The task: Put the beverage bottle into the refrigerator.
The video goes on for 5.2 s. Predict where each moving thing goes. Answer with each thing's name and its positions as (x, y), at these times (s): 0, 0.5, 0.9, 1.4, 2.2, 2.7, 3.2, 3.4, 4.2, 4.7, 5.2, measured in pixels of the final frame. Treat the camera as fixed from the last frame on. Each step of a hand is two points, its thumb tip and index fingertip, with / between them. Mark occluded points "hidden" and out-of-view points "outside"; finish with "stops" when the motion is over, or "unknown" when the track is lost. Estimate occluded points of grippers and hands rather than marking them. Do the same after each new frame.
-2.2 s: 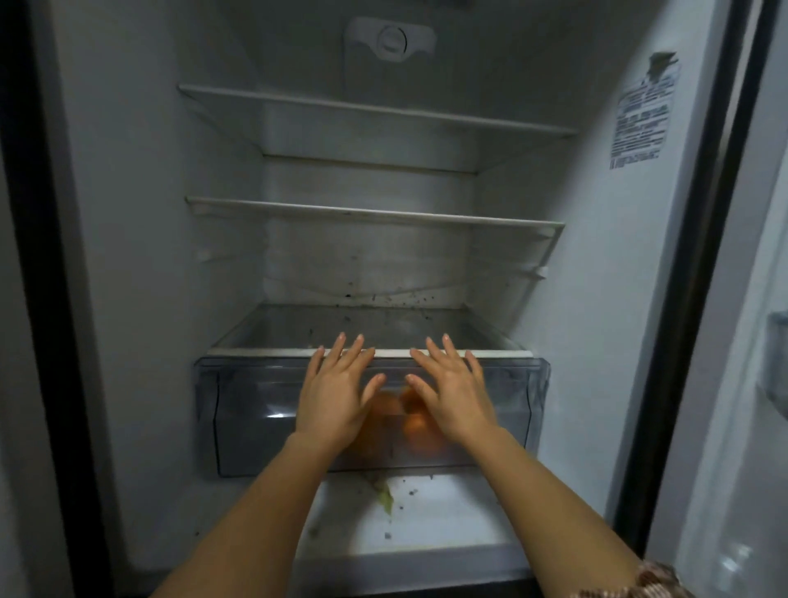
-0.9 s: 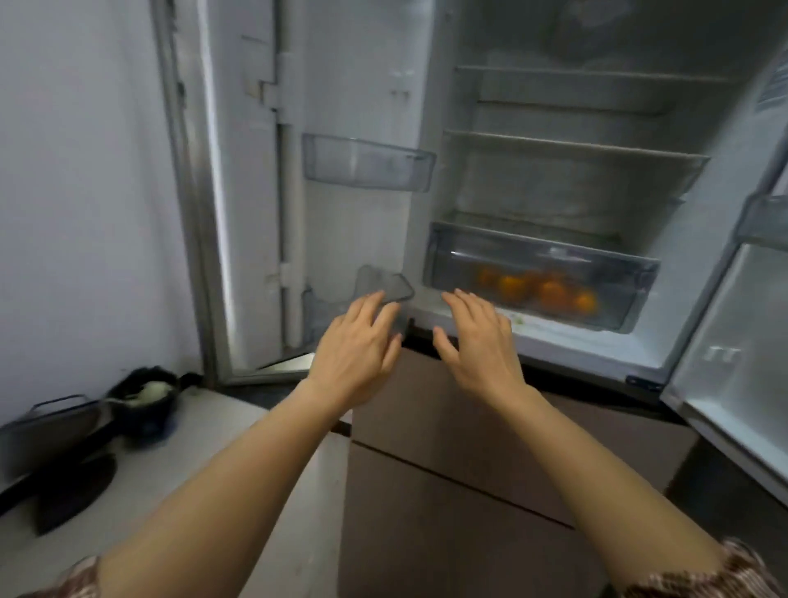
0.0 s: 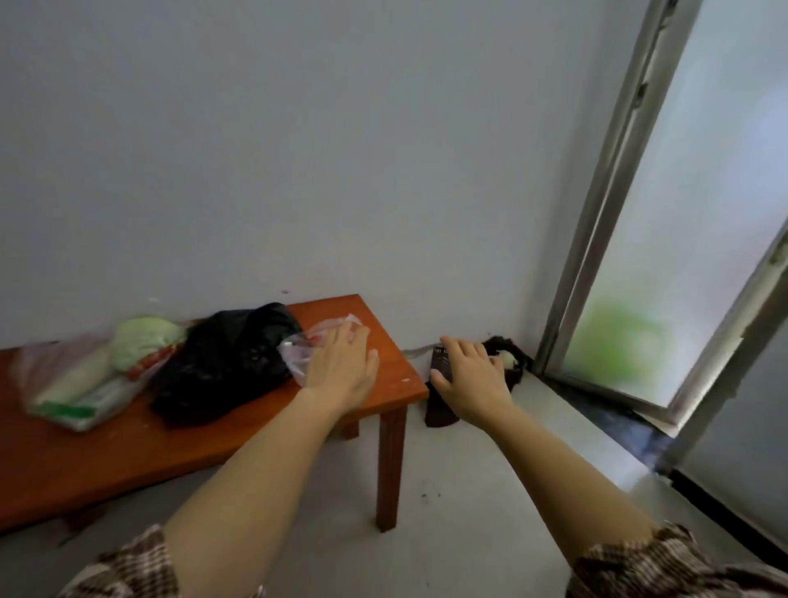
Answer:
black plastic bag: (225, 361) (225, 361) (225, 361) (231, 364) (228, 361) (240, 355) (234, 356) (234, 353) (235, 345) (238, 343) (246, 299)
orange juice bottle with yellow cap: hidden hidden hidden hidden (221, 305) (221, 305) (221, 305) (221, 305) (203, 306) (222, 282) (234, 258)
left hand: (371, 344)/(367, 328) (236, 342)/(230, 331) (228, 341)/(229, 332) (215, 330)/(205, 339) (195, 329)/(205, 300) (201, 321)/(212, 310) (194, 329)/(203, 314) (193, 326)/(195, 315) (187, 317)/(202, 307) (187, 310)/(199, 302) (230, 261)/(238, 267)
right hand: (431, 365)/(443, 332) (294, 335)/(299, 315) (256, 329)/(259, 311) (262, 350)/(259, 350) (262, 327)/(261, 306) (270, 308)/(274, 307) (228, 314)/(229, 310) (224, 317)/(220, 311) (215, 330)/(218, 306) (233, 307)/(238, 285) (247, 276)/(255, 257)

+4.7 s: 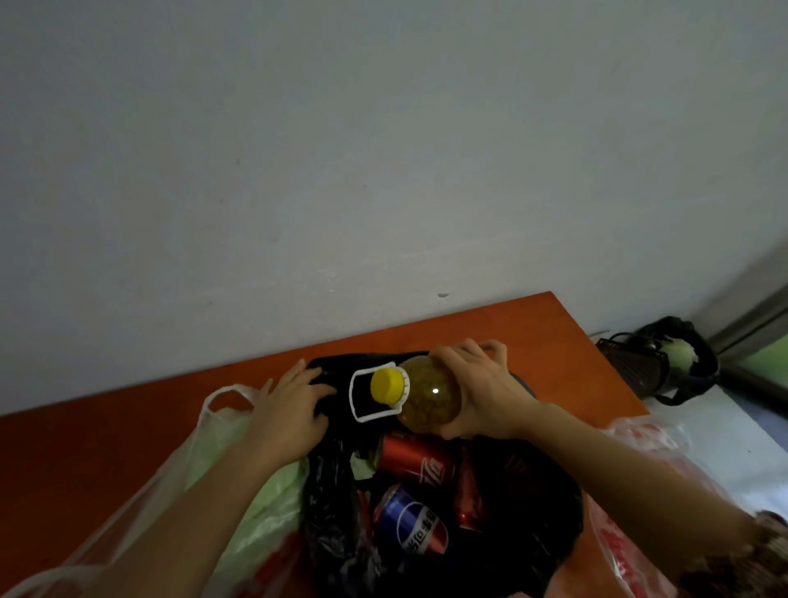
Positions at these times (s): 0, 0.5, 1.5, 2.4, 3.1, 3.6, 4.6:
black plastic bag: (437, 493) (476, 429) (476, 429) (476, 429) hidden hidden hidden
orange juice bottle with yellow cap: (425, 393) (490, 372) (562, 374) hidden hidden hidden hidden
left hand: (326, 409)/(339, 376) (436, 330)/(452, 341) (582, 417)/(550, 344) unknown
right hand: (435, 432)/(427, 355) (486, 381)/(493, 315) (571, 335)/(584, 326) unknown

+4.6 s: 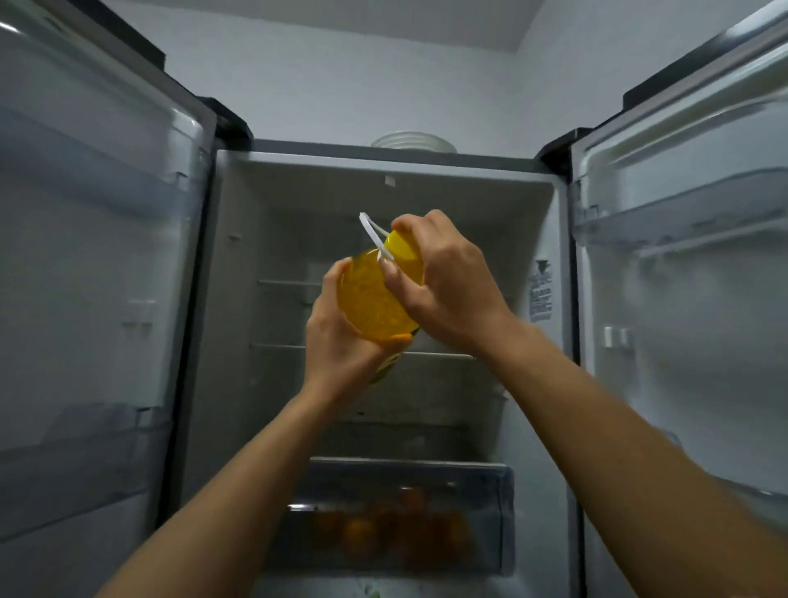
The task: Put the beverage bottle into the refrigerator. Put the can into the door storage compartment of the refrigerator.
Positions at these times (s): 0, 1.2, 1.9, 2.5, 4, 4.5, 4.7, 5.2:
orange juice bottle with yellow cap: (377, 300) (332, 325) (339, 324) stops
left hand: (421, 329)/(354, 257) (319, 327)/(331, 320) (318, 304)/(326, 311) (328, 351)/(322, 338) unknown
right hand: (379, 260)/(393, 230) (349, 332)/(346, 309) (339, 327)/(342, 318) (367, 367)/(373, 341) unknown

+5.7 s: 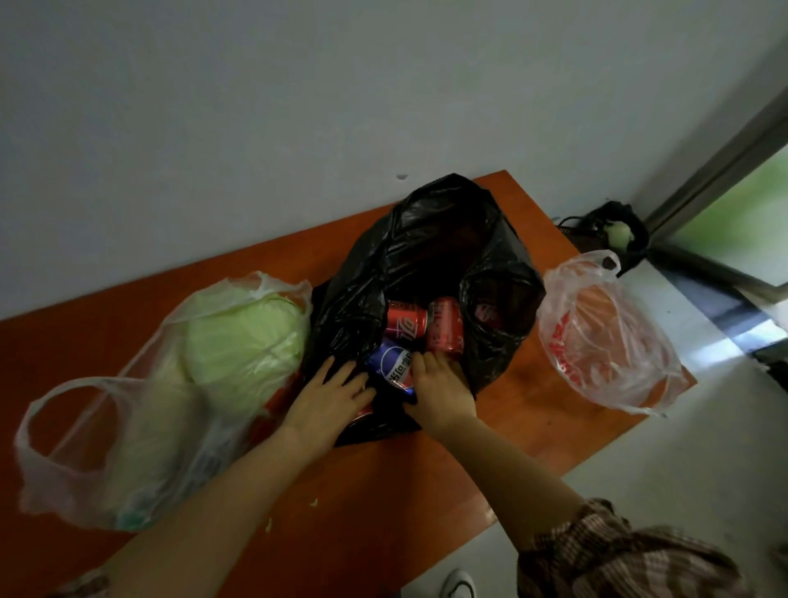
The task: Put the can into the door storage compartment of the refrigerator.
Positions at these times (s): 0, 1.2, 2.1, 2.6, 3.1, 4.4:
blue Pepsi can: (394, 366) outside hidden hidden hidden hidden
red Coca-Cola can: (361, 412) (749, 357) hidden hidden hidden hidden
left hand: (342, 412)/(377, 375) (743, 368)/(699, 293) unknown
right hand: (405, 399)/(410, 353) outside unknown

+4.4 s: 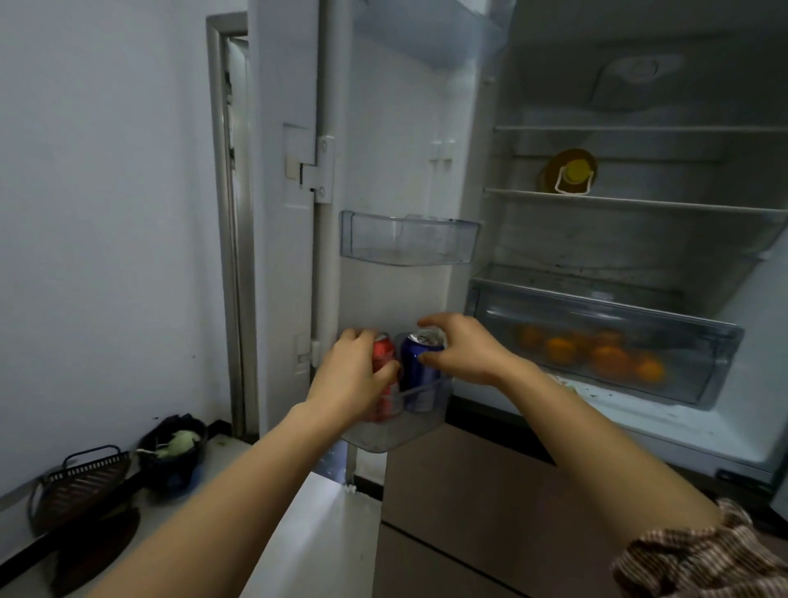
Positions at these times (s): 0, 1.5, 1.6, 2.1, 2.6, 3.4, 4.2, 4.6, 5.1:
left hand: (394, 359)/(385, 338) outside outside outside outside outside outside outside outside
right hand: (420, 354)/(417, 317) outside outside outside outside outside outside outside unknown

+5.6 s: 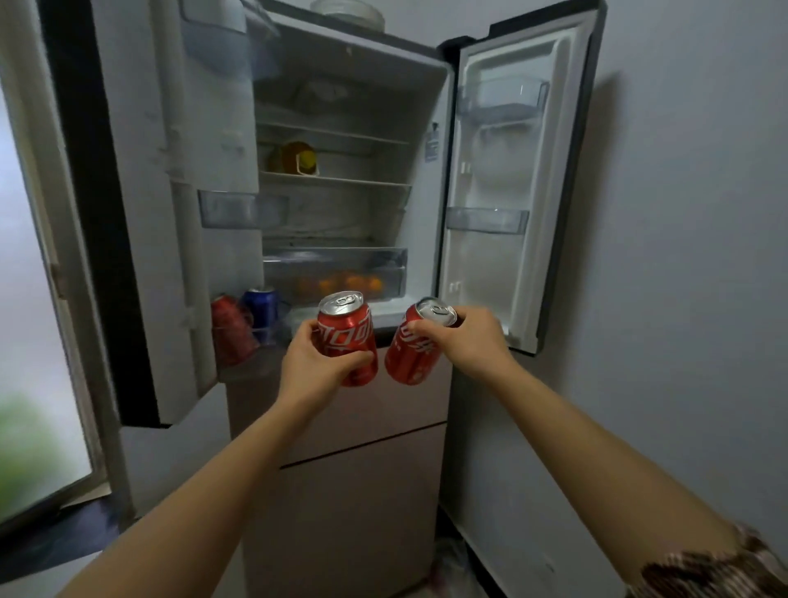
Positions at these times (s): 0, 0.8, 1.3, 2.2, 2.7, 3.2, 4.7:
red Coca-Cola can: (346, 338) (272, 137) (251, 170) (232, 181) (232, 181) hidden hidden
red Coca-Cola can: (420, 340) (333, 152) (270, 180) (261, 184) (261, 184) hidden hidden
left hand: (372, 358)/(337, 320) (299, 164)/(260, 123) (270, 182)/(242, 125) (242, 153)/(218, 124) outside unknown
right hand: (410, 323)/(423, 326) (329, 130)/(332, 140) (254, 151)/(259, 168) (255, 155)/(257, 138) (51, 225)/(42, 185) unknown

